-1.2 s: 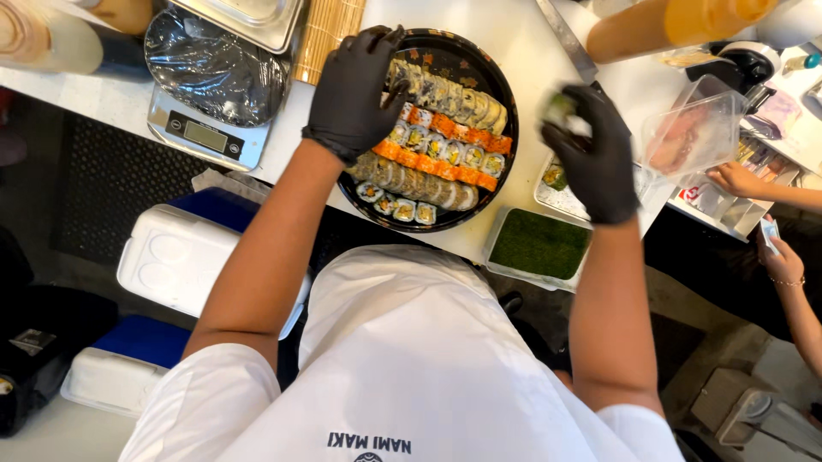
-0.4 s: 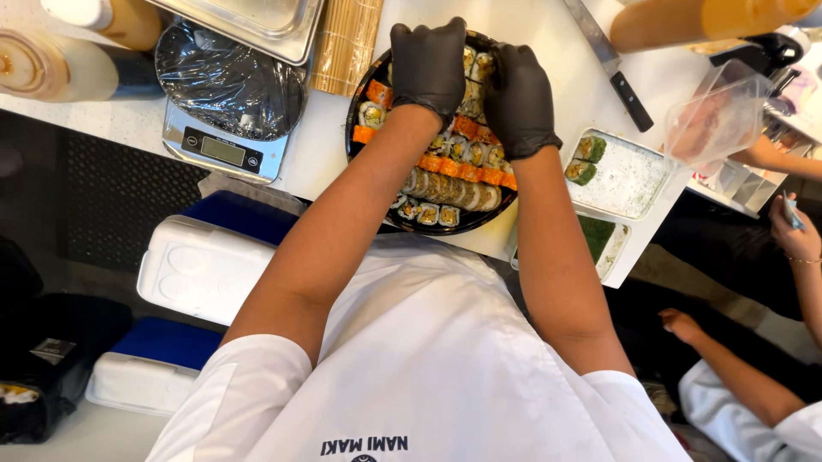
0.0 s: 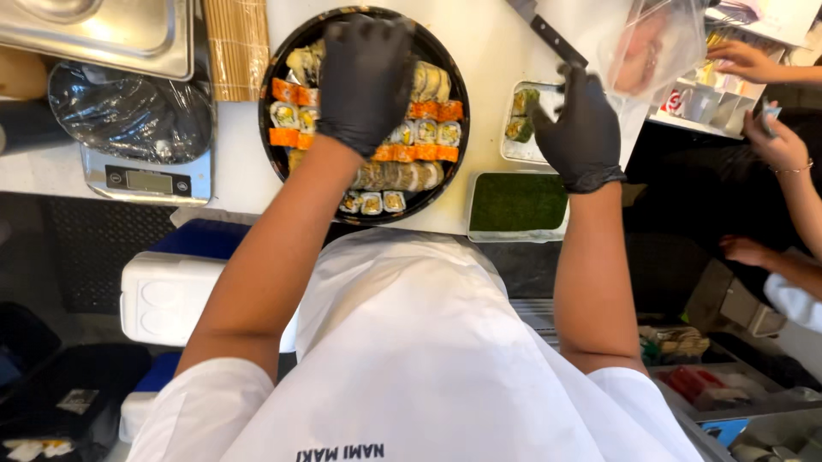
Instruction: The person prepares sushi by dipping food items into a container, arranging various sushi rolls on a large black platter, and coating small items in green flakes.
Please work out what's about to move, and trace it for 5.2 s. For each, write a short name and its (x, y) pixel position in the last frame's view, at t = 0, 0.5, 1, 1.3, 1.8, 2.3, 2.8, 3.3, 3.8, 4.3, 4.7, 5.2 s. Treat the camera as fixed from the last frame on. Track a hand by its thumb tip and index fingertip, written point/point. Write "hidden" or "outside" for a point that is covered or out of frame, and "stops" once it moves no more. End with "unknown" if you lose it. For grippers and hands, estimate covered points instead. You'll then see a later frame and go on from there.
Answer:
green-coated sushi piece: (519, 130) (556, 133) (435, 51) (343, 25) (338, 33) (367, 30) hidden hidden hidden hidden hidden hidden
green-coated sushi piece: (525, 103) (525, 103) (525, 103) (525, 103) (525, 103) (525, 103) (525, 103) (525, 103) (546, 115) (440, 52) (429, 63) (425, 58)
left hand: (406, 57)/(401, 28) (509, 134)/(529, 109) (366, 87)/(354, 55) (360, 85)/(341, 54) (355, 87)/(345, 55) (349, 75)/(340, 34) (359, 80)/(348, 43) (401, 77)/(413, 25) (383, 80)/(408, 52) (399, 117)/(403, 74) (403, 106)/(401, 71) (400, 97)/(398, 67)
right hand: (529, 99)/(550, 68) (538, 146)/(569, 123) (431, 73)/(433, 30) (347, 44)/(332, 1) (355, 46)/(334, 13) (368, 44)/(363, 21) (364, 44)/(366, 31) (542, 69)/(548, 54) (533, 123)/(560, 103) (436, 74)/(449, 39) (422, 82)/(428, 48) (421, 75)/(423, 45)

